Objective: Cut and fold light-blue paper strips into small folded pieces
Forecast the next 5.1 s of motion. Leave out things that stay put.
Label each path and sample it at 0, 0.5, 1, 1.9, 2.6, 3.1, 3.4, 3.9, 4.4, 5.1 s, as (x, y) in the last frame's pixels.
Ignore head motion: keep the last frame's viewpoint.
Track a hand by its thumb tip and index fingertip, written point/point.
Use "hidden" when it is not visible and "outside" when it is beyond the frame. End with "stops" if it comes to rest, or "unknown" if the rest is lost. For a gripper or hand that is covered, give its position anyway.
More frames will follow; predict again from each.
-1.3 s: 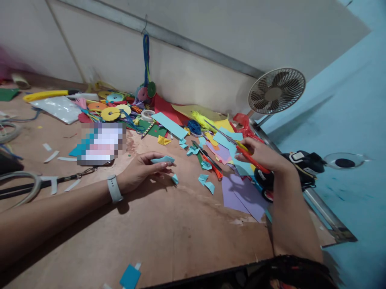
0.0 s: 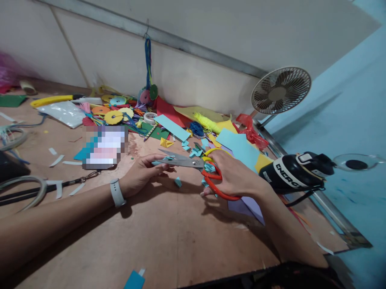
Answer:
scissors with red and yellow handles: (203, 165) (202, 165) (202, 166) (202, 165) (204, 156) (199, 163) (197, 166) (195, 167) stops
light-blue paper strip: (163, 162) (162, 162) (163, 163) (162, 162) (169, 157) (168, 163) (164, 161) stops
left hand: (170, 166)/(170, 161) (170, 166)/(170, 162) (172, 168)/(171, 163) (172, 168)/(167, 162) (169, 163)/(170, 146) (172, 166)/(173, 163) (171, 169)/(171, 165) (171, 170)/(169, 167) (168, 169)/(165, 162) (167, 171)/(165, 163)
right hand: (201, 195)/(206, 166) (200, 193)/(207, 168) (201, 180)/(210, 169) (201, 179)/(208, 165) (204, 166)/(210, 159) (198, 177)/(205, 167) (199, 179)/(201, 167) (196, 182)/(198, 165) (197, 181)/(199, 166) (195, 182)/(200, 169)

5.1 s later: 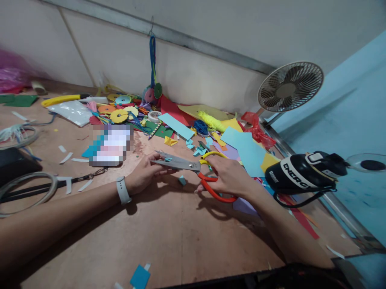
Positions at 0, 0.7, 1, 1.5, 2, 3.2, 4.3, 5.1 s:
scissors with red and yellow handles: (200, 168) (200, 170) (200, 170) (200, 168) (230, 149) (232, 154) stops
light-blue paper strip: (166, 161) (169, 165) (170, 166) (171, 165) (171, 164) (172, 165) (183, 174) (170, 177)
small folded light-blue paper piece: (182, 180) (182, 180) (182, 180) (182, 180) (182, 180) (187, 170) (188, 171) (193, 163)
left hand: (171, 169)/(169, 161) (173, 169)/(172, 166) (173, 170)/(173, 168) (172, 168)/(173, 164) (175, 161)/(179, 158) (179, 174)/(182, 160) (182, 179)/(184, 180) (180, 168)/(183, 163)
right hand: (199, 180)/(204, 167) (198, 183)/(207, 171) (198, 183)/(208, 172) (200, 180)/(206, 170) (224, 150)/(238, 150) (188, 167)/(190, 171) (198, 162)/(198, 167) (196, 166)/(191, 166)

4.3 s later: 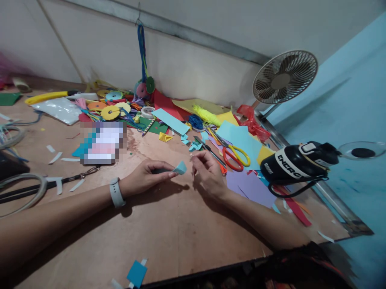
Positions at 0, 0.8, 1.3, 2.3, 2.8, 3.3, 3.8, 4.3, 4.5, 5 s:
light-blue paper strip: (177, 170) (164, 173) (165, 179) (170, 168) (168, 167) stops
small folded light-blue paper piece: (182, 166) (187, 159) (185, 161) (182, 166) (185, 164) (183, 166) (182, 167) stops
left hand: (176, 175)/(178, 175) (174, 164)/(177, 158) (175, 161)/(183, 166) (178, 174)/(177, 176) (176, 172)/(180, 170) stops
right hand: (192, 157)/(192, 162) (190, 161)/(185, 161) (178, 187)/(168, 184) (186, 169)/(182, 170) (191, 166)/(186, 166) (190, 170)/(182, 167) (189, 172)/(182, 169) (191, 177)/(182, 175) stops

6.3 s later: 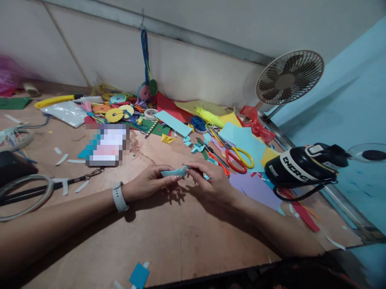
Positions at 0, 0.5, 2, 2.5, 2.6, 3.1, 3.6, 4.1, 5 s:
light-blue paper strip: (173, 173) (174, 174) (174, 174) (175, 174) (176, 174) (174, 176) (174, 180) (175, 179) (176, 185)
left hand: (182, 179)/(181, 182) (182, 180)/(182, 184) (183, 178)/(179, 185) (185, 180)/(180, 187) (185, 180)/(180, 185) (185, 183)/(181, 187) (185, 185)/(183, 191) (186, 184)/(185, 191) (187, 187)/(185, 192)
right hand: (189, 172)/(182, 166) (186, 172)/(182, 169) (187, 174)/(180, 172) (186, 175)/(181, 175) (186, 171)/(183, 172) (184, 176)/(185, 181) (184, 178)/(186, 185) stops

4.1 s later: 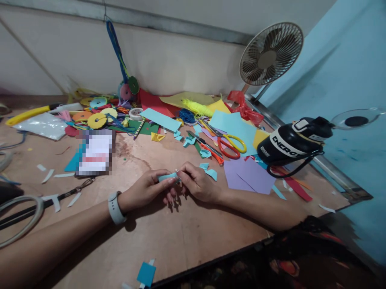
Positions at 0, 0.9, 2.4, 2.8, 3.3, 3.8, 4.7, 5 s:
light-blue paper strip: (168, 177) (169, 183) (166, 172) (173, 179) (174, 187) (175, 192) (176, 197) (174, 197)
small folded light-blue paper piece: hidden hidden hidden (184, 170) (179, 180) (179, 184) (178, 188) (176, 188)
left hand: (179, 180)/(180, 187) (180, 183)/(180, 188) (178, 174)/(177, 176) (178, 184)/(184, 179) (179, 191)/(186, 188) (180, 198)/(187, 195) (180, 202)/(189, 200) (179, 204)/(185, 199)
right hand: (177, 174)/(181, 179) (177, 176)/(181, 182) (205, 144)/(202, 147) (188, 168)/(190, 171) (181, 176)/(182, 180) (180, 181)/(185, 186) (176, 185)/(182, 191) (175, 185)/(180, 192)

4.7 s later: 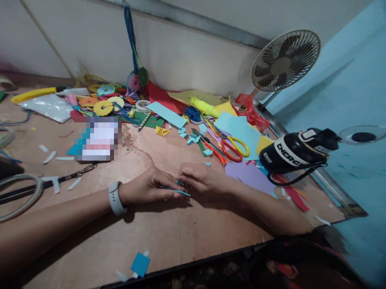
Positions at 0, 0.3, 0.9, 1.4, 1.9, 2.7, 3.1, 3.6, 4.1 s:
light-blue paper strip: (177, 191) (175, 191) (173, 174) (175, 180) (168, 166) stops
small folded light-blue paper piece: (180, 182) (178, 183) (177, 165) (176, 168) (183, 160) (182, 164) stops
left hand: (181, 197)/(190, 195) (179, 198)/(186, 194) (179, 180)/(183, 177) (180, 185)/(184, 183) (174, 171)/(180, 167) stops
right hand: (179, 179)/(183, 187) (178, 179)/(182, 186) (179, 166)/(179, 168) (177, 171)/(175, 170) (188, 160)/(178, 154) (187, 166)/(177, 158) (188, 165)/(178, 159) stops

